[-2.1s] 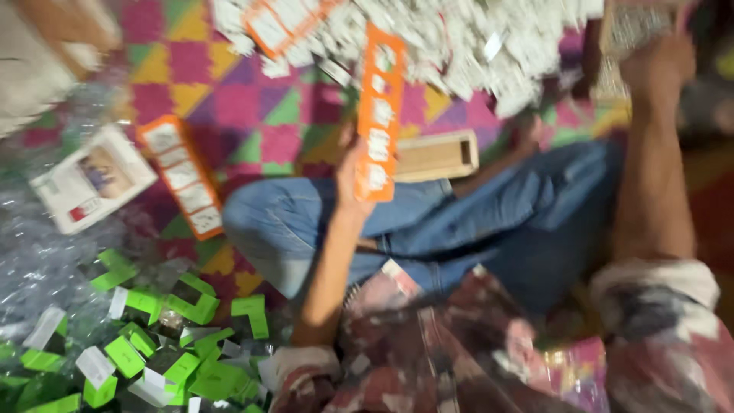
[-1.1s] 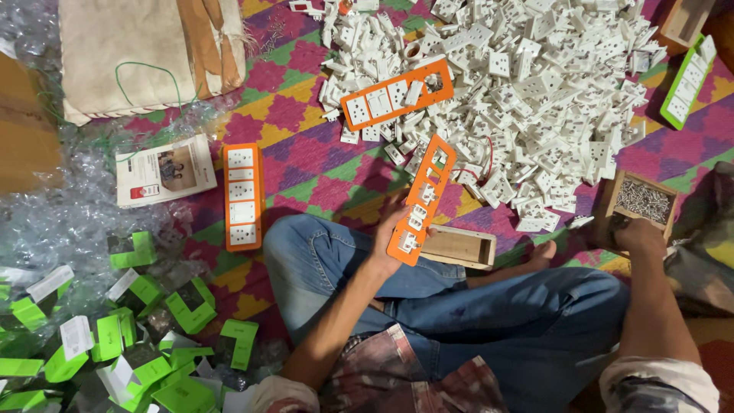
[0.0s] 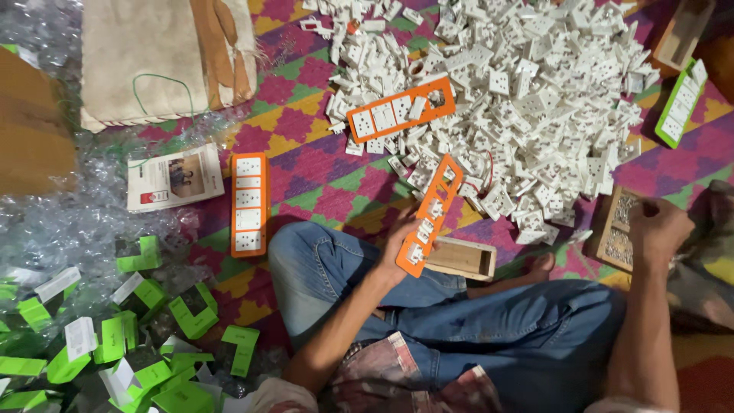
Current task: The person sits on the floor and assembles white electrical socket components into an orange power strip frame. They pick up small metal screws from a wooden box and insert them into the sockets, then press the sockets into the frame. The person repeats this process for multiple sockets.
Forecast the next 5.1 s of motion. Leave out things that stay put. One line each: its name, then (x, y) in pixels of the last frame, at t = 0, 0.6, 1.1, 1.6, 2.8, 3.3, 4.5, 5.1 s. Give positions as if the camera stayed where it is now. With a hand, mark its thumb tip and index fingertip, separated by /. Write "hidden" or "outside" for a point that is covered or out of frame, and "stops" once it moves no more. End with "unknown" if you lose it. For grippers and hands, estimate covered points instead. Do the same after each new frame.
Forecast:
orange power strip faceplate with white sockets: (430, 215) (434, 228) (445, 238) stops
left hand: (416, 223)/(422, 204) (424, 231)/(429, 214) (437, 242)/(443, 226) (441, 246)/(446, 229) (442, 248)/(447, 230) (441, 247)/(448, 231) (439, 243)/(446, 227) (438, 240)/(444, 227)
right hand: (640, 208)/(646, 202) (499, 222)/(500, 214) (454, 238)/(453, 231) (461, 237)/(458, 231) (472, 238)/(465, 231) (472, 240)/(466, 230) (467, 237)/(462, 228) (465, 236)/(458, 227)

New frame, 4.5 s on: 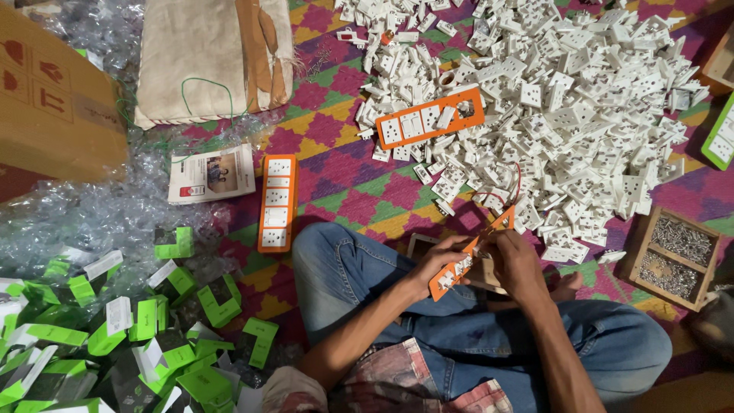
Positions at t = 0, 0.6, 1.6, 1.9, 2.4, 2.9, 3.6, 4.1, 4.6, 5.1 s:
right hand: (493, 250)/(487, 241) (490, 249)/(483, 240) (490, 248)/(488, 240) (481, 246)/(485, 239) (476, 245)/(483, 238) (478, 243)/(483, 236) (480, 241)/(488, 235) (481, 245)/(486, 240) stops

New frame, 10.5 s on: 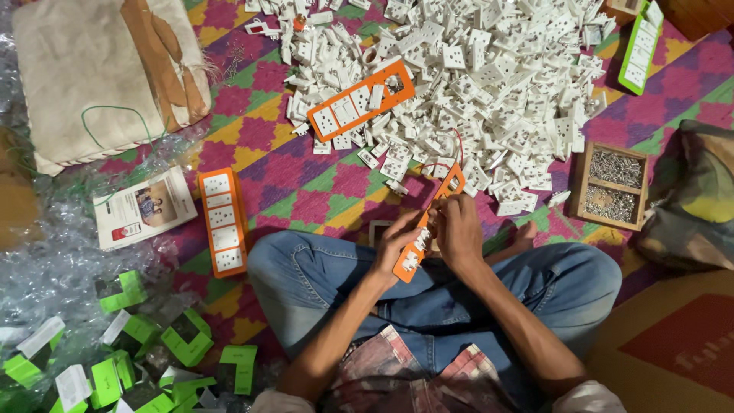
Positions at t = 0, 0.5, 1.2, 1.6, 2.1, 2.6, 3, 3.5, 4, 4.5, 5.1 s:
orange power strip faceplate with white sockets: (428, 224) (427, 223) (425, 224) (418, 219) (418, 219) (416, 218) (419, 218) (416, 219) (414, 216) (415, 218) (424, 221)
right hand: (433, 211)/(439, 203) (439, 216)/(439, 208) (428, 220)/(433, 209) (423, 225)/(430, 204) (417, 231)/(426, 210) (411, 237)/(424, 207) (413, 235)/(429, 203) (407, 237)/(424, 206) (402, 245)/(422, 206) (401, 244)/(425, 203) (430, 215)/(435, 207)

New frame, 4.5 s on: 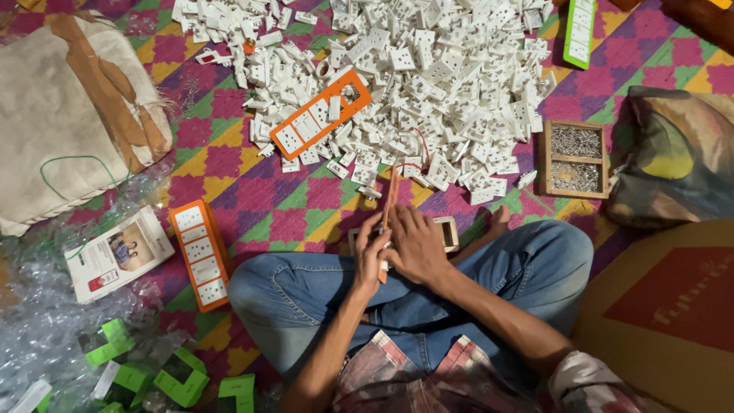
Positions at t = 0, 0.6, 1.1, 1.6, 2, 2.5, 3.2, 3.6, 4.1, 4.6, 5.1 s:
orange power strip faceplate with white sockets: (388, 223) (397, 224) (402, 225) (407, 227) (406, 228) (406, 228) (403, 226) (391, 224) (387, 228) (383, 228) (391, 235)
left hand: (388, 232)/(386, 215) (395, 233)/(393, 215) (396, 235)/(399, 215) (401, 248)/(404, 219) (400, 248)/(403, 218) (400, 248)/(403, 219) (395, 246)/(398, 216) (390, 244)/(388, 214) (387, 242)/(386, 216) (386, 240)/(384, 218) (390, 244)/(390, 219)
right hand: (377, 250)/(396, 206) (401, 218)/(404, 209) (407, 212)/(415, 202) (413, 208)/(421, 202) (409, 209)/(418, 198) (410, 209)/(419, 199) (409, 210)/(416, 202) (397, 236)/(396, 210) (396, 242)/(394, 211) (394, 243)/(392, 215) (395, 242)/(397, 223)

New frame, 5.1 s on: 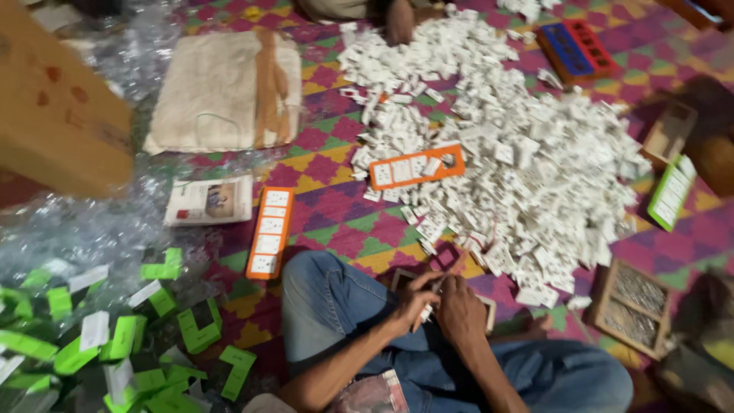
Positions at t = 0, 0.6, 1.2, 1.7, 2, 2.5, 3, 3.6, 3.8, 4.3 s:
orange power strip faceplate with white sockets: (437, 291) (452, 302) (455, 307) (452, 295) (448, 291) (475, 275) (478, 280) (472, 281) stops
left hand: (434, 298)/(441, 278) (449, 314)/(457, 290) (451, 315)/(457, 290) (450, 309)/(453, 282) (448, 306)/(450, 278) (462, 324)/(451, 266) (463, 318)/(441, 263) (452, 306)/(435, 265) (451, 307)/(435, 265) (454, 320)/(440, 273)
right hand: (439, 298)/(447, 282) (453, 313)/(469, 295) (459, 323)/(471, 295) (452, 313)/(464, 285) (451, 306)/(464, 272) (486, 286)/(477, 283) (489, 290)/(483, 288) stops

